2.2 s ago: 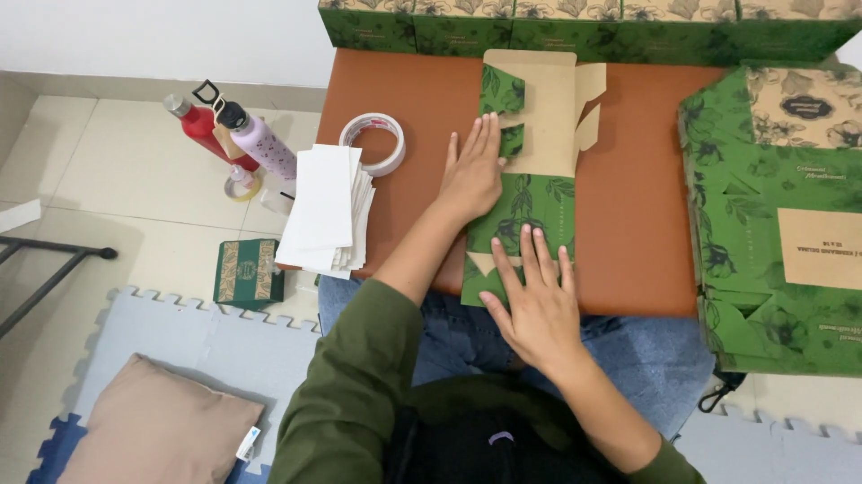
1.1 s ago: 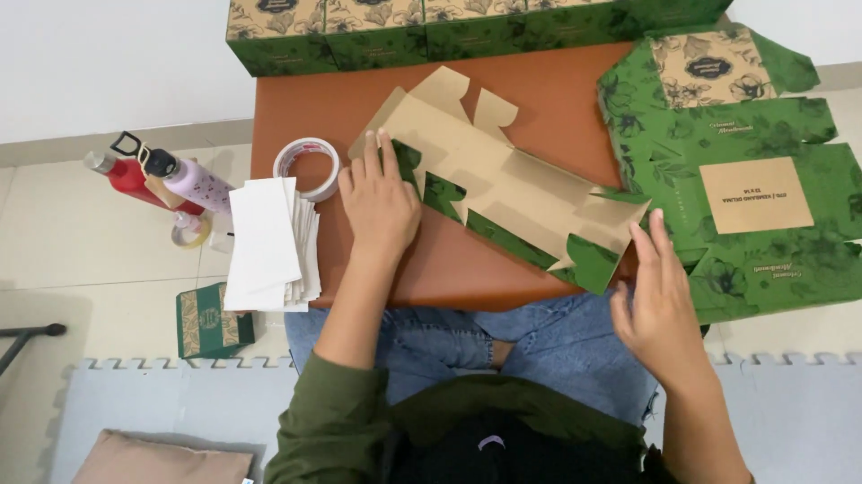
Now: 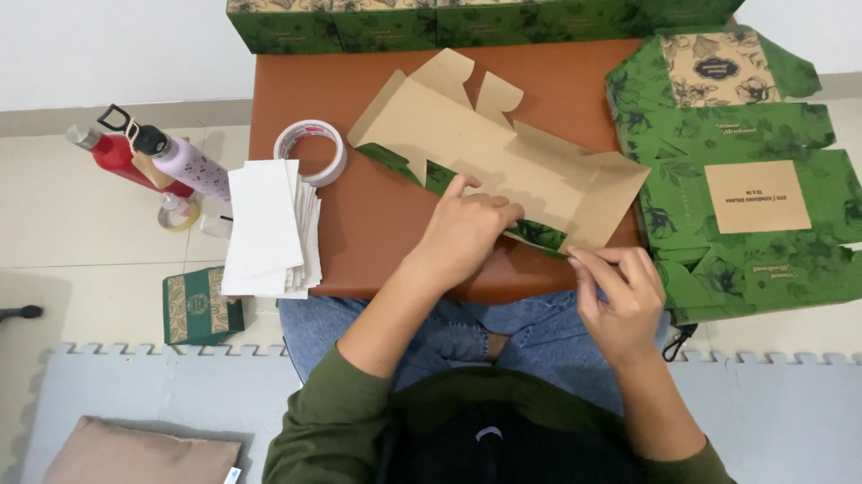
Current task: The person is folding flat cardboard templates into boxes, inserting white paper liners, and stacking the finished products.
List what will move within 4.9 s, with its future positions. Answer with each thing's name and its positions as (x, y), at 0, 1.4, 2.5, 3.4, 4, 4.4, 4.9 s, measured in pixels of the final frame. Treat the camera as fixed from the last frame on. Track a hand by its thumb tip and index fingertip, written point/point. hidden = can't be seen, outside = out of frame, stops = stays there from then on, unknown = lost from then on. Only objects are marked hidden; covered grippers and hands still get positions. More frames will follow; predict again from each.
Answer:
green floral cardboard box: (501, 168) (514, 180) (492, 181) (491, 175) stops
left hand: (514, 218)/(515, 216) (458, 281)/(480, 245) (439, 266)/(437, 268) (456, 257)/(454, 252) (456, 258)/(454, 255) (461, 261)/(457, 260) (464, 261)/(462, 263)
right hand: (574, 253)/(572, 250) (546, 310)/(543, 299) (495, 254)/(500, 252) (571, 216)/(565, 196) (513, 234)/(496, 237) (498, 239)/(480, 246) (498, 239)/(486, 253)

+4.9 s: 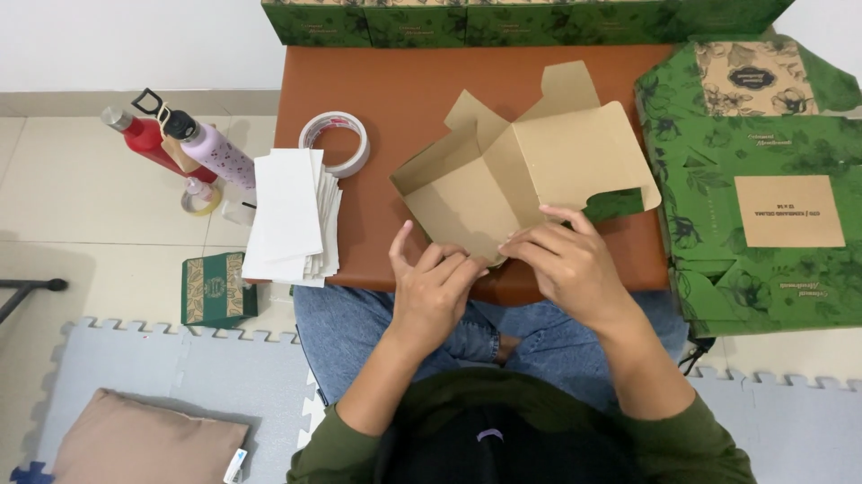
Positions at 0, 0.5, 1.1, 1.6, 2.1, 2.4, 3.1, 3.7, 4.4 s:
green floral cardboard box: (523, 175) (520, 173) (546, 172) (538, 175) (536, 176) (538, 180) (544, 174) (498, 168) (501, 153)
left hand: (486, 262)/(483, 263) (442, 262)/(444, 224) (490, 240)/(509, 227) (496, 239)/(514, 217) (501, 229)/(501, 222) (522, 233)/(515, 229) (545, 310)/(542, 271) (447, 262)/(443, 237) (253, 270)/(271, 236)
right hand: (520, 241)/(507, 255) (562, 218)/(540, 205) (530, 271)/(528, 260) (565, 258)/(562, 263) (561, 261)/(561, 260) (562, 261)/(561, 262) (582, 272)/(588, 247) (539, 266)/(545, 245) (317, 235)/(312, 244)

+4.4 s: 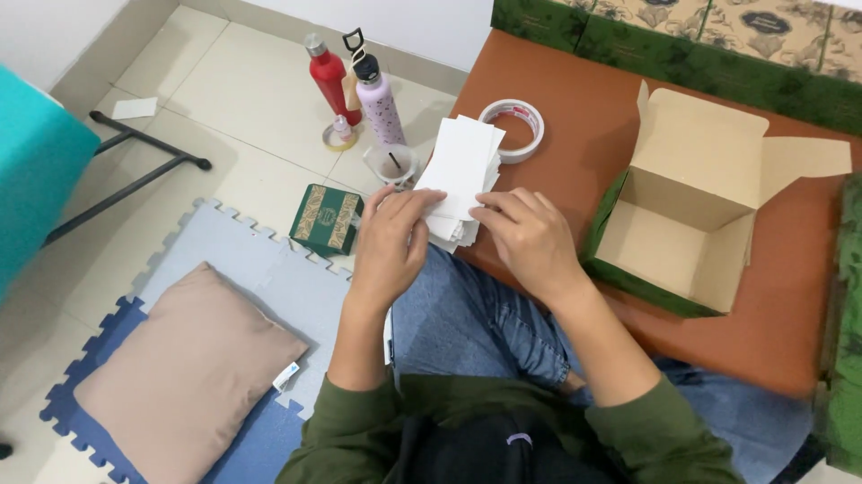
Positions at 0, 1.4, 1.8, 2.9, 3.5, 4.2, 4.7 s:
green floral cardboard box: (687, 202) (687, 202) (687, 202) (687, 202) (753, 206) (708, 251) (709, 247)
white paper liner: (458, 168) (467, 162) (678, 216) (661, 241) (721, 260) (721, 260) hidden
left hand: (415, 218)/(445, 194) (458, 195)/(472, 190) (593, 201)/(595, 166) (613, 213)/(620, 219) (680, 164)/(713, 84) (601, 230)/(625, 172) (598, 252)/(646, 206)
right hand: (486, 208)/(476, 215) (488, 201)/(483, 195) (718, 236)/(754, 196) (685, 234)/(691, 239) (840, 231)/outside (776, 282)/(791, 230) (763, 302)/(759, 259)

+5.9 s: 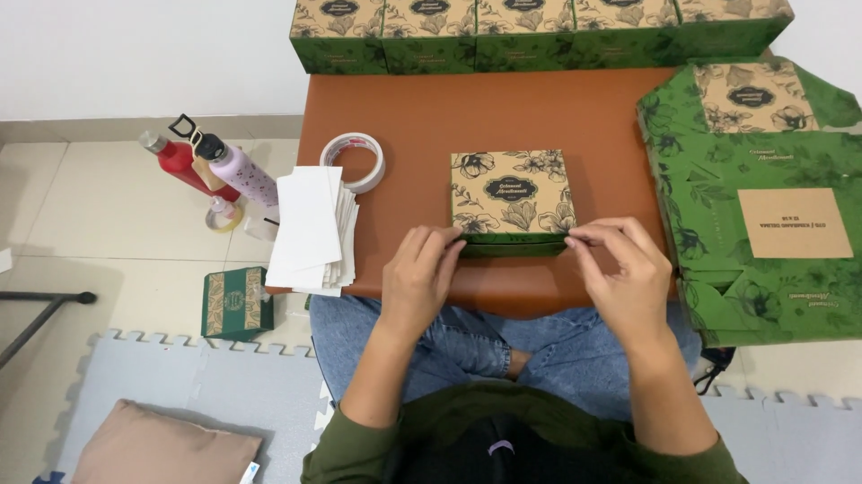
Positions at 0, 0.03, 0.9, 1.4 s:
green floral cardboard box: (512, 202) (512, 201) (423, 63) (335, 12)
left hand: (465, 239)/(463, 233) (464, 240)/(462, 234) (369, 126)/(369, 92) (293, 51)/(280, 16)
right hand: (573, 237)/(571, 233) (573, 237)/(570, 234) (478, 119)/(485, 95) (378, 44)/(369, 15)

